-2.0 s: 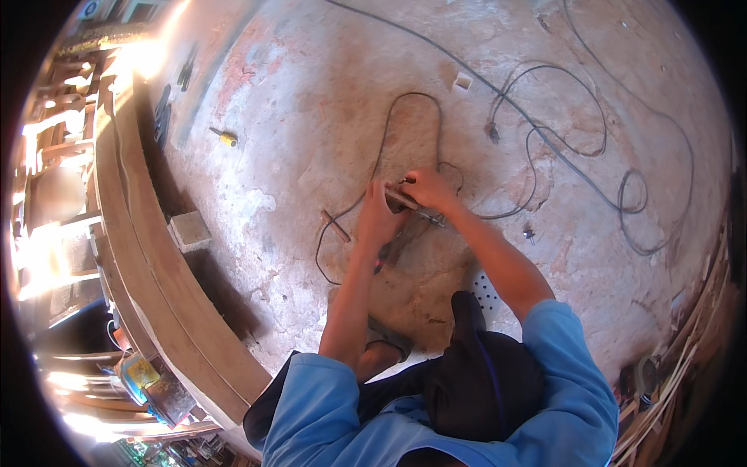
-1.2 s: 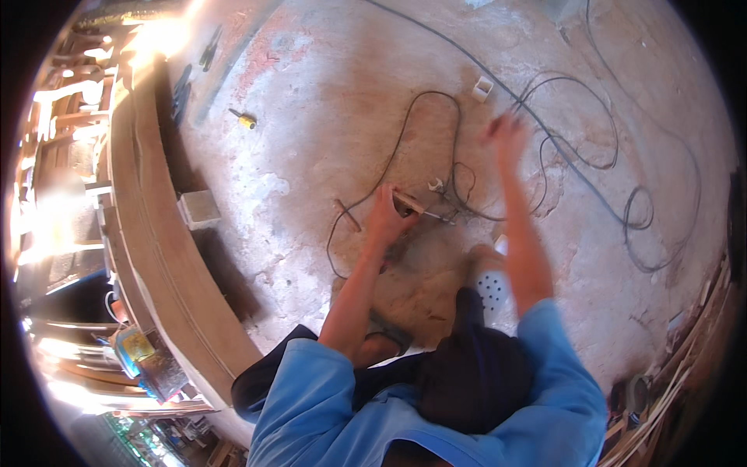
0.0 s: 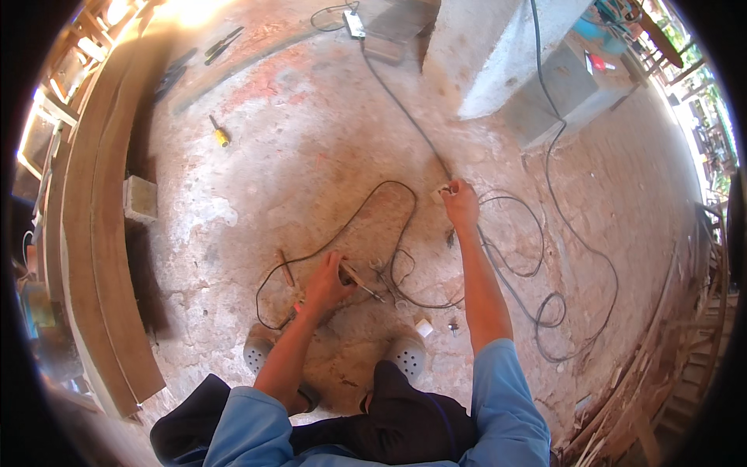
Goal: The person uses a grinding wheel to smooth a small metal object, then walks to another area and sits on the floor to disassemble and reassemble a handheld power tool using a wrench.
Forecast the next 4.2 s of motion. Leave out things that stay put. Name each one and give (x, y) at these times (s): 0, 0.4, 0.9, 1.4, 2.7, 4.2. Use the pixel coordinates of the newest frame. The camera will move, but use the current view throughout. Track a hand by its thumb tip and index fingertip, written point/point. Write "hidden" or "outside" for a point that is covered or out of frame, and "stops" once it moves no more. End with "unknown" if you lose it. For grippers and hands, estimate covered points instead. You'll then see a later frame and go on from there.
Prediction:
small white plastic bit case: (441, 194) (445, 193) (444, 192) (444, 192) (218, 224) hidden
small white plastic case lid: (424, 328) (424, 328) (424, 328) (445, 317) (181, 242) hidden
left hand: (355, 285)/(345, 259) (354, 286)/(344, 257) (345, 285)/(324, 252) (439, 211)/(425, 188) (231, 251)/(221, 203) unknown
right hand: (445, 190)/(452, 185) (444, 196)/(460, 182) (431, 262)/(443, 257) (453, 306)/(443, 307) (210, 187)/(221, 184) (238, 189)/(252, 180)

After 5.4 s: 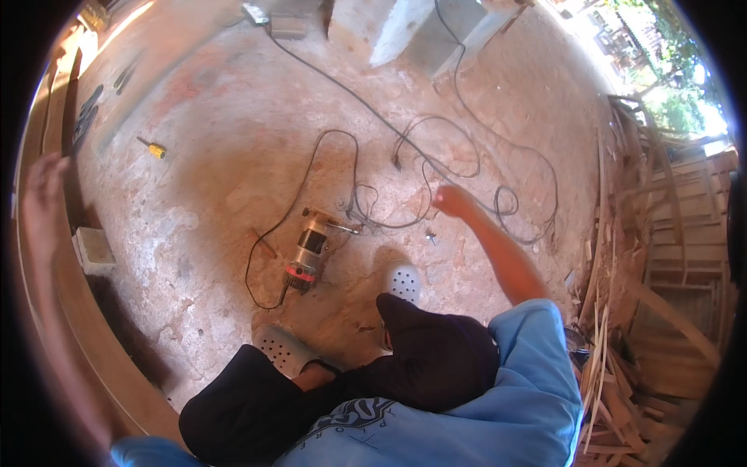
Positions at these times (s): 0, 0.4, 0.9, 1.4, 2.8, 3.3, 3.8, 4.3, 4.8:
small dark router bit: (431, 237) (429, 233) (330, 208) (322, 218) hidden hidden hidden hidden hidden
right hand: (428, 205)/(438, 200) (425, 237)/(427, 234) (334, 201)/(326, 205) (326, 207)/(318, 213) (328, 211)/(323, 215) (330, 213)/(325, 214) (330, 213)/(325, 214) (355, 244)/(358, 235) (344, 239)/(346, 233)

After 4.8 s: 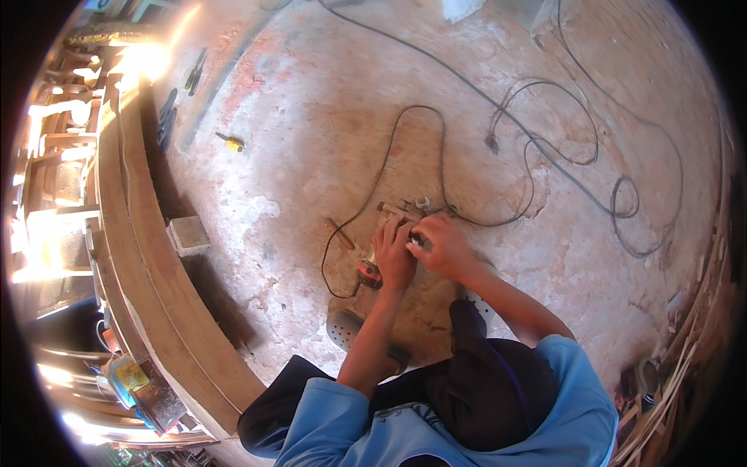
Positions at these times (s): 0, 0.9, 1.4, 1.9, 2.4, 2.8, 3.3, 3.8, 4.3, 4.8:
silver and red corded trim router: (383, 246) (378, 239) (361, 239) (364, 243) (363, 242) (366, 238) (368, 237) (365, 246) stops
small silver wrench: (414, 239) (373, 238) (348, 209) (353, 211) (341, 215) (353, 212) (353, 218) (349, 221) (354, 222) (355, 223)
dark open-end wrench: (428, 208) (471, 213) (483, 252) (431, 271) (423, 263) (417, 255) (447, 243) stops
left hand: (413, 238)/(411, 223) (387, 229)/(383, 220) (362, 204)/(364, 206) (364, 214)/(365, 205) (327, 221)/(317, 215) (366, 214)/(353, 200) (380, 192)/(374, 191) (377, 203)/(375, 200) stops
right hand: (418, 240)/(423, 232) (466, 216)/(462, 212) (483, 260)/(479, 253) (442, 276)/(438, 263) (427, 272)/(427, 258) (426, 269)/(422, 261) (404, 253)/(403, 241) (393, 252)/(391, 236) (386, 257)/(387, 229) (376, 250)/(377, 231)

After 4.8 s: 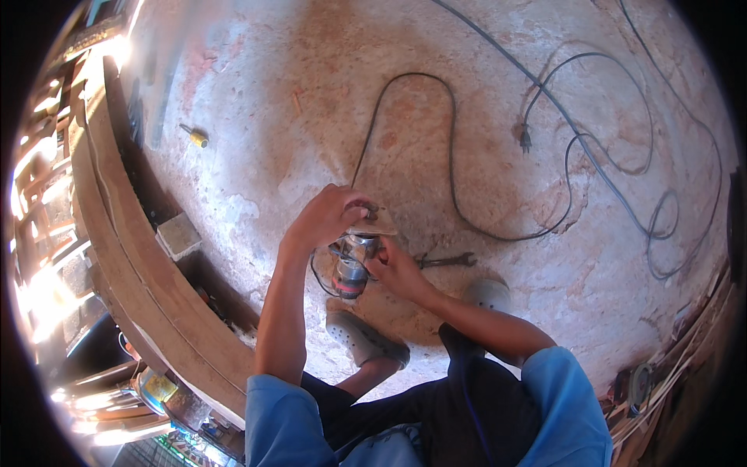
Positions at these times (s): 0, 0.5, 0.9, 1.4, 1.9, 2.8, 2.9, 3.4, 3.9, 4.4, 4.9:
small silver wrench: (337, 250) (331, 242) (352, 220) (351, 220) (348, 220) (333, 250) (331, 247) (330, 242) stops
left hand: (363, 212)/(365, 202) (371, 205)/(371, 194) (379, 197)/(381, 186) (379, 198)/(380, 188) (378, 197)/(379, 186) (373, 206)/(372, 196) (369, 209)/(367, 199) (362, 211)/(361, 203) (362, 211)/(361, 203) (364, 207)/(363, 198) (366, 205)/(366, 196)
right hand: (369, 264)/(370, 234) (372, 248)/(376, 241) (385, 240)/(382, 218) (385, 240)/(382, 212) (382, 243)/(380, 214) (382, 246)/(378, 239) (376, 247)/(372, 241) (368, 250)/(363, 237) (365, 246)/(359, 238) (367, 245)/(360, 232) (370, 241)/(364, 225)

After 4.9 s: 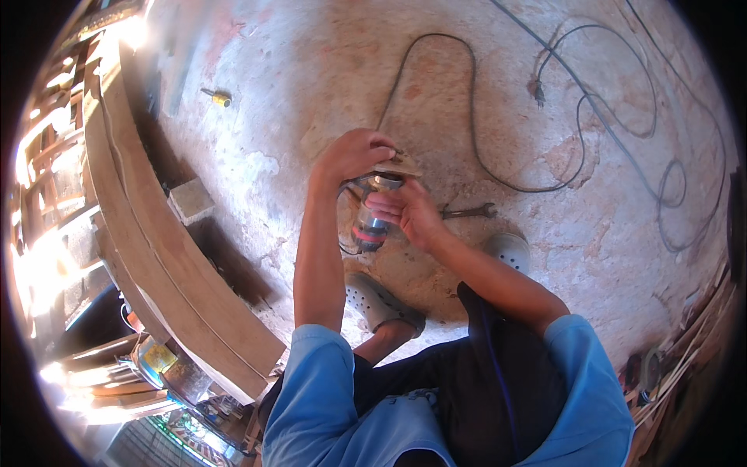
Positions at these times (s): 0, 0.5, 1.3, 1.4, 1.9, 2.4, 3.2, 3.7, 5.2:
silver and red corded trim router: (376, 210) (386, 192) (379, 206) (378, 206) (379, 204) (375, 211) (385, 196) (378, 201) (379, 197)
small silver wrench: (353, 188) (370, 159) (367, 177) (367, 180) (369, 175) (353, 171) (363, 168) (360, 166) (365, 162)
dark open-end wrench: (468, 212) (454, 211) (478, 213) (478, 213) (478, 213) (478, 213) (478, 213) (480, 212) (419, 189)
left hand: (390, 153)/(389, 147) (395, 145)/(400, 137) (397, 153)/(396, 149) (398, 154)/(398, 148) (400, 153)/(399, 145) (309, 144)/(313, 133) (377, 192)/(369, 173) (372, 169)/(359, 160) (377, 166)/(366, 163)
right hand: (393, 188)/(386, 175) (480, 208)/(479, 189) (411, 204)/(412, 177) (408, 201)/(410, 175) (408, 181)/(402, 179) (402, 178)/(394, 180) (409, 184)/(403, 165) (491, 215)/(487, 199) (426, 191)/(421, 176)

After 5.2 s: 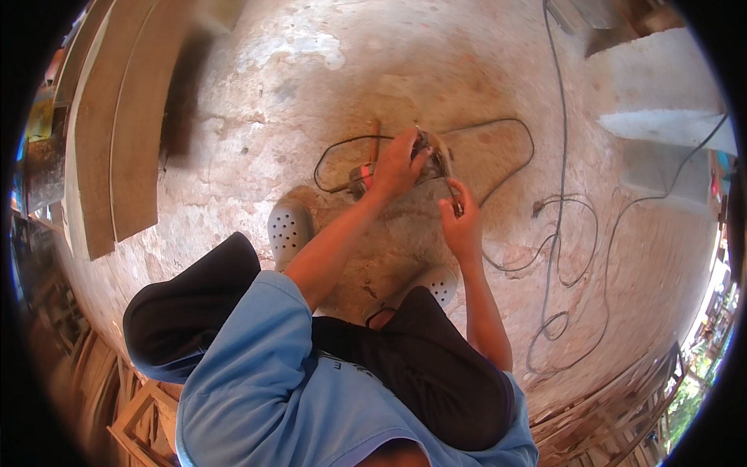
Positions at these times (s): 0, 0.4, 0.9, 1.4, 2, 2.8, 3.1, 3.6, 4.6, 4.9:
silver and red corded trim router: (400, 169) (398, 172) (398, 172) (400, 169) (400, 164) (419, 221) (419, 215) (418, 217) (421, 210) (421, 210)
small silver wrench: (420, 140) (422, 147) (420, 142) (416, 133) (412, 127) (448, 181) (445, 177) stops
dark open-end wrench: (453, 194) (439, 164) (457, 198) (451, 200) (450, 194) (460, 210) (459, 203) (459, 193) (456, 178) (464, 187)
left hand: (428, 151)/(418, 141) (427, 154)/(421, 144) (426, 153)/(420, 143) (425, 146)/(418, 139) (421, 136)/(414, 130) (452, 194)/(448, 195) (451, 191)/(450, 191) (444, 241)/(447, 194) (450, 237)/(449, 192) (456, 232)/(448, 191)
right hand: (446, 198)/(448, 186) (442, 159)/(443, 162) (460, 204)/(456, 195) (450, 205)/(448, 193) (449, 198)/(447, 187) (467, 203)/(458, 189) (469, 178)/(454, 178) (469, 168)/(453, 175) (459, 131)/(453, 153) (483, 149)/(468, 175)

